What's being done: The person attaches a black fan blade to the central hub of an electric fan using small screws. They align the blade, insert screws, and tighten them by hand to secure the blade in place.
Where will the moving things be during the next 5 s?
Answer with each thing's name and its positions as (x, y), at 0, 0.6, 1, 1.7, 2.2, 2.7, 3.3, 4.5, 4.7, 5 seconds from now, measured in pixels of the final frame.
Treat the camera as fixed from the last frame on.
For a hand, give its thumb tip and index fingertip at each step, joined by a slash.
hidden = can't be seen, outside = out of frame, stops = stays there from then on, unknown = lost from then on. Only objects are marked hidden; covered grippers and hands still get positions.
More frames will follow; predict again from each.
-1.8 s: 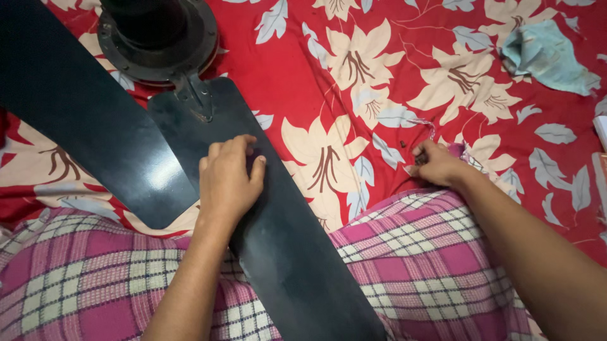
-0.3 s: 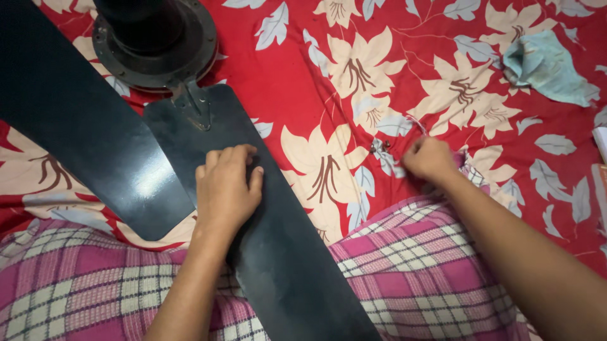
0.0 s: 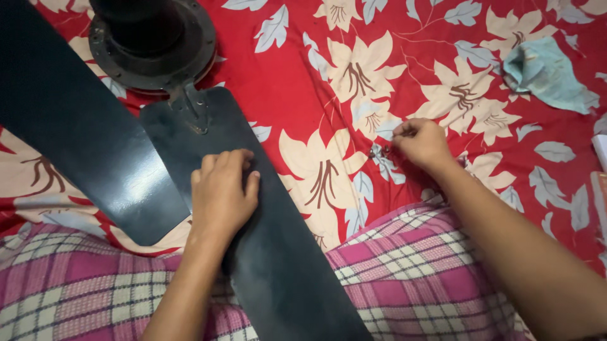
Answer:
red floral bedsheet: (370, 131) (370, 131) (370, 131) (370, 131) (370, 131) (373, 133) (369, 137) (380, 127) (380, 122) (382, 120)
bunch of small dark screws: (382, 152) (382, 152) (382, 152) (382, 152) (382, 152) (408, 144) hidden hidden hidden hidden
left hand: (255, 175)/(249, 156) (256, 174)/(248, 154) (255, 175)/(248, 153) (254, 177)/(248, 156) (309, 177)/(305, 165) (367, 163)/(358, 167) (377, 155)/(370, 167) (397, 146)/(390, 159) (391, 146)/(385, 163) (374, 148)/(375, 164)
right hand: (397, 139)/(398, 134) (424, 134)/(428, 135) (431, 123)/(431, 127) (448, 117)/(448, 119) (406, 152)/(405, 158) (392, 135)/(398, 141) (381, 126)/(387, 136) (375, 142)/(367, 145) (372, 151)/(367, 161) (369, 160)/(371, 159)

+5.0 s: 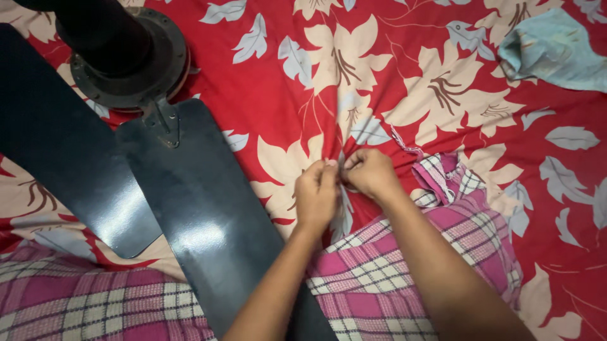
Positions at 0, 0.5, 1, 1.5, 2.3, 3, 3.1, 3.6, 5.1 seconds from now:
red floral bedsheet: (351, 131) (341, 128) (347, 130) (378, 127) (375, 125) (362, 121) stops
left hand: (332, 164)/(337, 180) (309, 149)/(317, 161) (274, 130)/(277, 145) (264, 130)/(264, 144) (270, 104)/(267, 106) (238, 46)/(265, 60) (220, 50)/(252, 65) (37, 133)/(79, 125) (31, 123)/(99, 114)
right hand: (343, 172)/(346, 171) (372, 137)/(369, 136) (393, 109)/(420, 95) (441, 102)/(473, 85) (389, 44)/(395, 25) (345, 77)/(350, 69) (338, 85)/(343, 80) (282, 112)/(285, 103) (88, 143)/(93, 134)

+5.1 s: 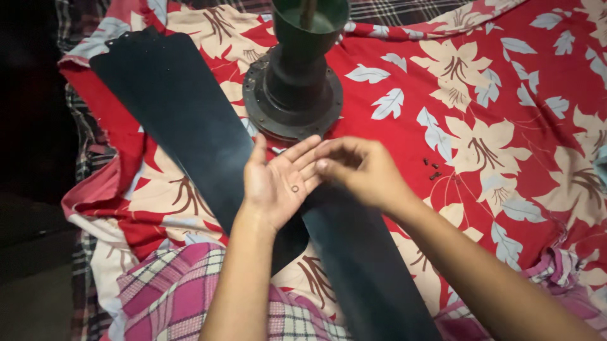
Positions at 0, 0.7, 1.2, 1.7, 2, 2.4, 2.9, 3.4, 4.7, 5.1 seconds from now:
small dark screw: (320, 163) (294, 183) (311, 169) (321, 161) (318, 154) (316, 157) (314, 155) (338, 142) (324, 127) (321, 122)
small metal washer: (295, 189) (291, 184) (310, 169) (320, 161) (317, 154) (315, 157) (313, 155) hidden hidden hidden
left hand: (257, 131)/(319, 138) (216, 131)/(277, 118) (285, 134)/(306, 137) (317, 160)/(322, 160) (311, 150)/(314, 148) (312, 153)/(314, 143) (313, 162)/(312, 147) (262, 152)/(259, 134) (306, 166)/(291, 144) (303, 165)/(290, 144)
right hand: (322, 164)/(318, 156) (296, 192)/(296, 176) (313, 176)/(316, 166) (330, 157)/(326, 157) (326, 153)/(315, 163) (324, 156)/(315, 166) (322, 154)/(319, 165) (343, 135)/(346, 140) (324, 129)/(333, 123) (314, 117)/(326, 125)

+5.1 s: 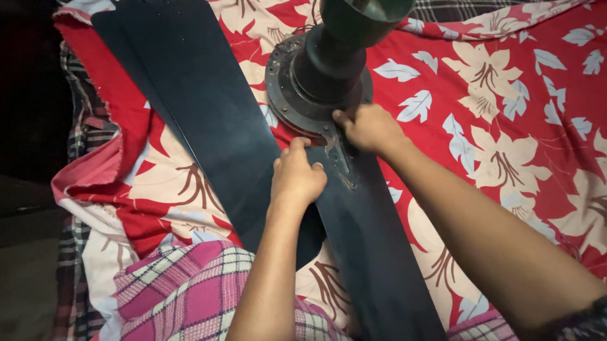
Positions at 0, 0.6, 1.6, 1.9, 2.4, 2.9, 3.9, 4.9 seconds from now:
small dark screw: (340, 121) (354, 121) (348, 121) (342, 123) (347, 121) (360, 134) (376, 223) (520, 333)
left hand: (318, 166)/(305, 141) (322, 165)/(307, 141) (321, 162)/(305, 139) (320, 163)/(305, 139) (320, 163)/(306, 140) (320, 163)/(305, 140) (346, 180)/(379, 189) outside/(480, 288)
right hand: (334, 115)/(343, 125) (357, 116)/(360, 108) (354, 120)/(351, 120) (345, 125)/(352, 125) (349, 117)/(351, 123) (363, 125)/(369, 125) (384, 235)/(385, 220) outside/(514, 317)

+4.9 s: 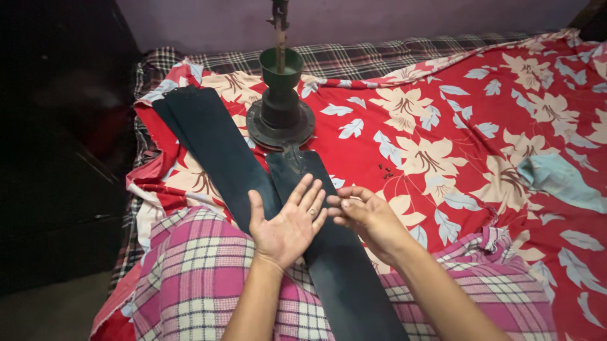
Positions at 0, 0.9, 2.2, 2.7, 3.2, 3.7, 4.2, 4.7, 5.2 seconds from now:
small dark screw: (341, 200) (320, 219) (325, 208) (326, 205) (326, 182) (304, 170) (292, 140) (291, 144) (289, 145)
small metal washer: (312, 212) (317, 216) (324, 207) (326, 205) (326, 182) hidden hidden hidden hidden
left hand: (249, 191)/(312, 176) (275, 187)/(315, 181) (319, 206)/(324, 206) (323, 205)/(327, 211) (298, 183)/(292, 186) (256, 145)/(255, 149) (263, 148)/(259, 149) stops
right hand: (347, 202)/(341, 195) (320, 225)/(323, 220) (326, 211)/(329, 204) (328, 209)/(331, 206) (325, 188)/(327, 179) (305, 174)/(306, 170) (293, 141)/(294, 141) (294, 142)/(291, 142) (289, 144)/(297, 142)

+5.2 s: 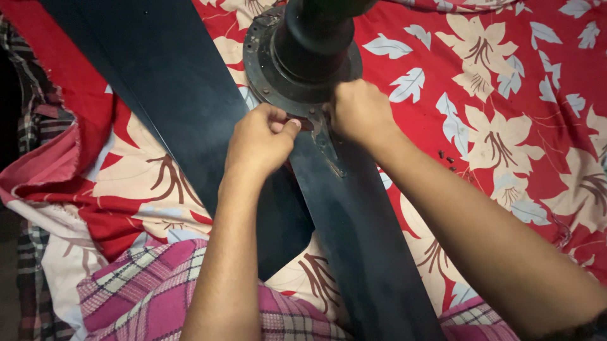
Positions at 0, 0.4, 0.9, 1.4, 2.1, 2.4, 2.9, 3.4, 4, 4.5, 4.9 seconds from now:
small dark screw: (328, 108) (326, 109) (332, 107) (338, 105) (334, 108) (340, 105) (325, 106) (296, 105) (294, 123) stops
left hand: (294, 124)/(281, 118) (292, 124)/(280, 118) (290, 123)/(280, 117) (291, 122)/(280, 116) (291, 123)/(279, 117) (290, 120)/(280, 118) (289, 121)/(279, 117) (266, 100)/(293, 104) (265, 86)/(293, 96) (247, 74)/(270, 103) (288, 101)/(300, 116)
right hand: (328, 108)/(341, 105) (325, 101)/(339, 108) (330, 99)/(333, 115) (339, 94)/(345, 115) (335, 102)/(339, 113) (342, 98)/(343, 105) (327, 112)/(329, 106) (302, 110)/(298, 105) (295, 133)/(292, 109) (295, 130)/(302, 119) (298, 130)/(306, 124)

